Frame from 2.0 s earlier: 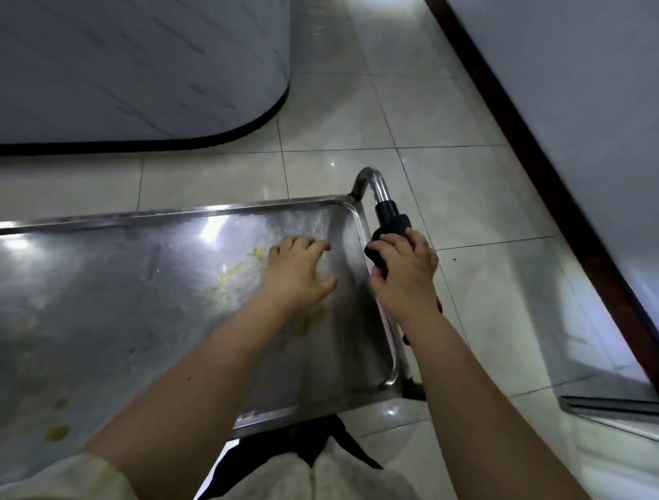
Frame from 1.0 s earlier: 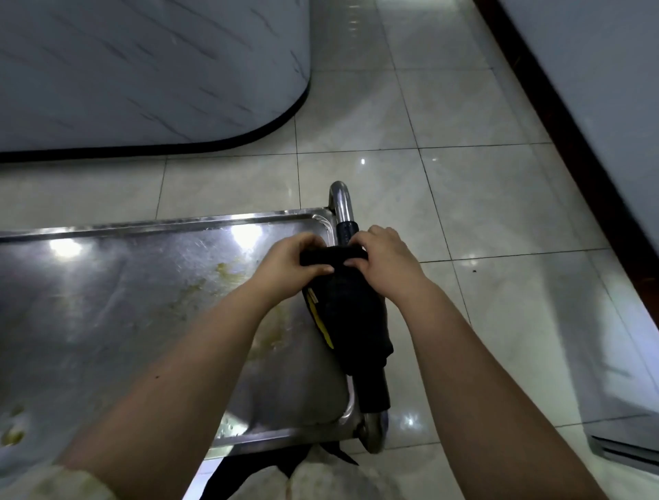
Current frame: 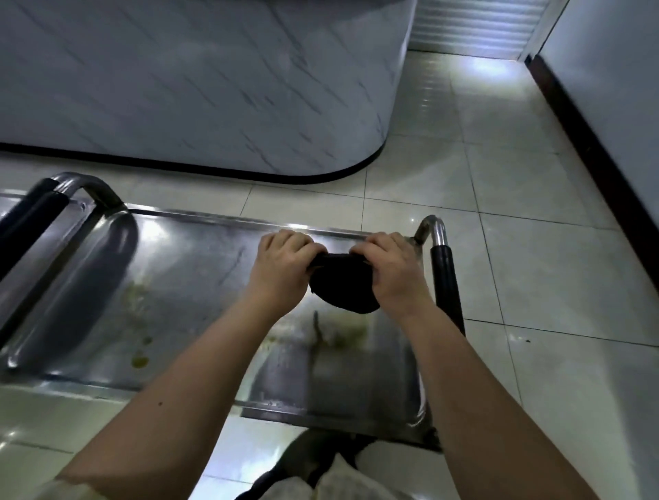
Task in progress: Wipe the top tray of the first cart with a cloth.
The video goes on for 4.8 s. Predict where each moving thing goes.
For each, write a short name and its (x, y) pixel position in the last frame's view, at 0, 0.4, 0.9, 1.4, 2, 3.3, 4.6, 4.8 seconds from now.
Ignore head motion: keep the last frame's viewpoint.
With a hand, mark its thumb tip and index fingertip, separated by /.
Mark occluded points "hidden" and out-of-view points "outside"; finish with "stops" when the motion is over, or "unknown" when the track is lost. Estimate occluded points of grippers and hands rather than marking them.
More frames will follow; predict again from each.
black and yellow cloth: (343, 281) (319, 367) (374, 430) (348, 385) (354, 363) (356, 301) (339, 289) (327, 373)
left hand: (312, 261)/(318, 255) (289, 355)/(297, 343) (350, 419)/(348, 414) (297, 396)/(290, 372) (301, 335)/(303, 308) (300, 334)/(301, 307) (279, 291)/(282, 268) (278, 289)/(280, 267)
right hand: (369, 259)/(357, 252) (356, 352)/(341, 335) (405, 379)/(370, 369) (337, 404)/(345, 370) (325, 358)/(345, 327) (330, 304)/(340, 280) (315, 286)/(325, 265) (300, 367)/(312, 342)

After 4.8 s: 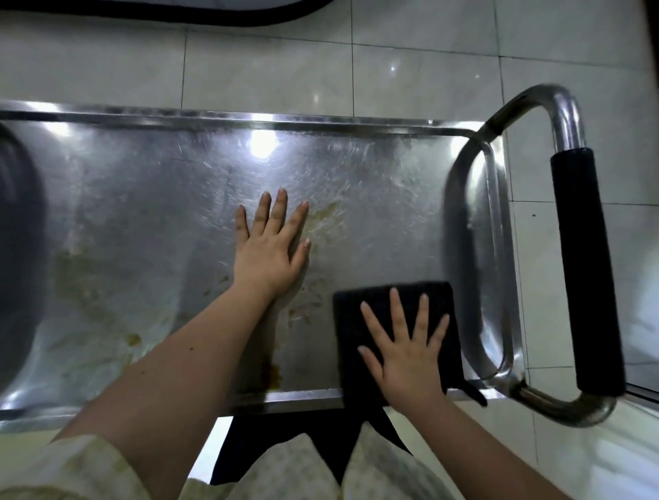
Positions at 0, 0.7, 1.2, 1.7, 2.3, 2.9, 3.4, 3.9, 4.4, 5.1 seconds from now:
black and yellow cloth: (397, 345) (430, 177) (400, 233) (371, 280) (449, 314) (480, 344) (326, 345) (316, 219) (323, 326) (295, 232)
left hand: (304, 237)/(299, 200) (307, 238)/(301, 200) (307, 240)/(300, 202) (277, 268)/(275, 232) (282, 276)/(276, 240) (280, 276)/(276, 241) (230, 250)/(223, 215) (213, 226)/(203, 186) (212, 224)/(203, 184) (205, 218)/(202, 183)
right hand: (360, 342)/(365, 303) (400, 167)/(416, 137) (364, 234)/(374, 195) (327, 290)/(334, 247) (396, 311)/(409, 271) (436, 337)/(454, 298) (290, 367)/(293, 320) (270, 218)/(281, 177) (275, 349)/(285, 300) (253, 249)/(262, 207)

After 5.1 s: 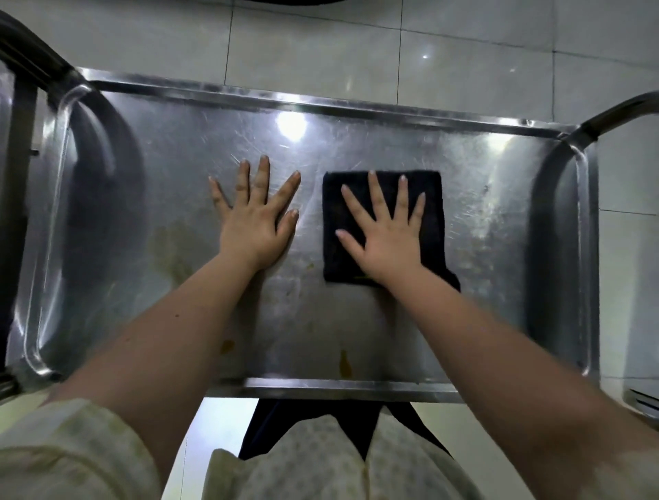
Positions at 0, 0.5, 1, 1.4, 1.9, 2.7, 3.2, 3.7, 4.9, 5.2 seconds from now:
black and yellow cloth: (383, 227) (367, 168) (373, 343) (355, 150) (339, 353) (279, 311) (267, 143) (232, 313) (184, 167) (172, 293)
left hand: (294, 207)/(292, 171) (283, 200)/(273, 162) (287, 199)/(274, 161) (281, 196)/(273, 161) (282, 200)/(275, 168) (170, 185)/(162, 148) (171, 184)/(163, 148) (154, 183)/(153, 151) (224, 171)/(214, 129) (215, 303)/(207, 259)
right hand: (340, 242)/(349, 199) (325, 162)/(338, 124) (329, 351)/(330, 303) (308, 158)/(320, 116) (292, 369)/(297, 319) (235, 315)/(249, 270) (220, 144)/(239, 104) (185, 324)/(191, 278) (273, 176)/(287, 141) (260, 182)/(272, 145)

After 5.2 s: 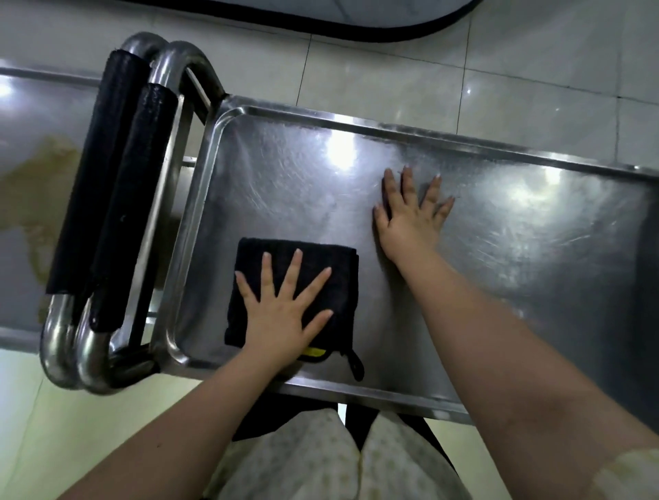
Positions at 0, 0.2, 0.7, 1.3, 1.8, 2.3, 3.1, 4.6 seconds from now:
black and yellow cloth: (293, 298) (290, 277) (281, 210) (269, 200) (257, 252) (242, 257) (243, 343) (658, 293)
left hand: (331, 312)/(324, 270) (332, 276)/(316, 229) (323, 231)/(315, 181) (311, 212)/(300, 163) (303, 273)/(287, 221) (286, 274)/(269, 220) (292, 363)/(271, 301) (485, 236)/(487, 200)
right hand: (377, 205)/(391, 173) (372, 212)/(385, 180) (371, 211)/(384, 179) (360, 239)/(375, 207) (352, 242)/(367, 207) (349, 281)/(358, 247) (394, 299)/(402, 263) (618, 276)/(637, 246)

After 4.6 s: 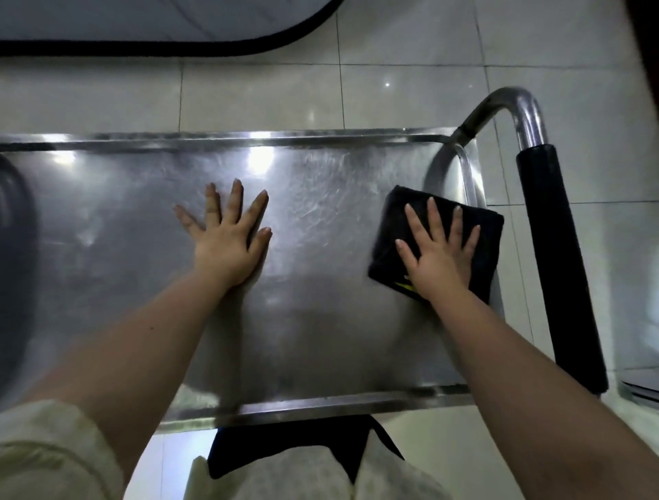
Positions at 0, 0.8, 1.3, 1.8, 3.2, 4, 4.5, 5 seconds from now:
black and yellow cloth: (438, 245) (427, 181) (373, 201) (310, 246) (408, 310) (413, 332) (246, 352) (220, 339)
left hand: (267, 226)/(260, 191) (254, 217)/(240, 183) (255, 217)/(241, 183) (226, 231)/(218, 193) (203, 247)/(199, 214) (209, 286)/(204, 250) (167, 273)/(167, 244) (82, 268)/(80, 234)
right hand: (401, 237)/(414, 204) (381, 178)/(397, 149) (336, 204)/(344, 168) (265, 259)/(272, 220) (355, 316)/(365, 274) (377, 325)/(399, 285) (197, 380)/(198, 329) (190, 359)/(176, 315)

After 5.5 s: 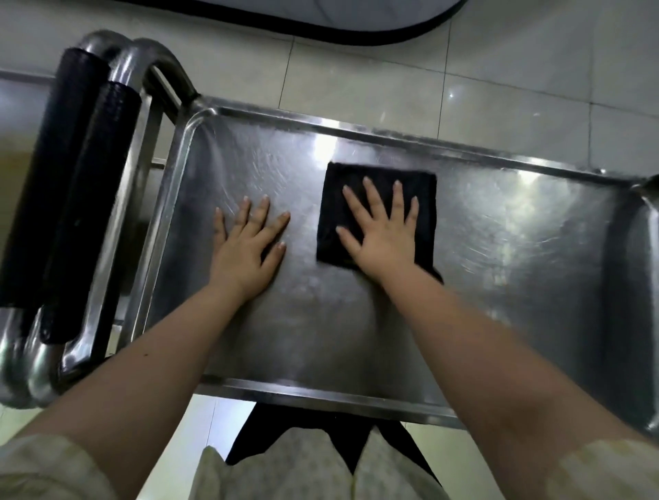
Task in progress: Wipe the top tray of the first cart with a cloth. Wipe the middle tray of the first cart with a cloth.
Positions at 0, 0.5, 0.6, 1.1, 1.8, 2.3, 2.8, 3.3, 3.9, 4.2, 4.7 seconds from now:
black and yellow cloth: (377, 220) (347, 341) (337, 337) (272, 203) (247, 332) (233, 187) (207, 351) (419, 336) (422, 349) (507, 353) outside
left hand: (282, 242)/(282, 210) (342, 297)/(340, 258) (365, 330)/(358, 286) (303, 192)/(294, 151) (280, 331)/(261, 292) (263, 190)/(249, 156) (240, 351)/(219, 308) (441, 341)/(441, 296) (403, 297)/(408, 285) (458, 325)/(483, 321) outside
right hand: (339, 228)/(349, 188) (367, 292)/(375, 257) (383, 260)/(389, 228) (356, 252)/(362, 215) (356, 251)/(364, 214) (356, 253)/(364, 215) (356, 255)/(363, 217) (458, 286)/(454, 271) (475, 322)/(467, 300) (570, 368)/(560, 347) outside

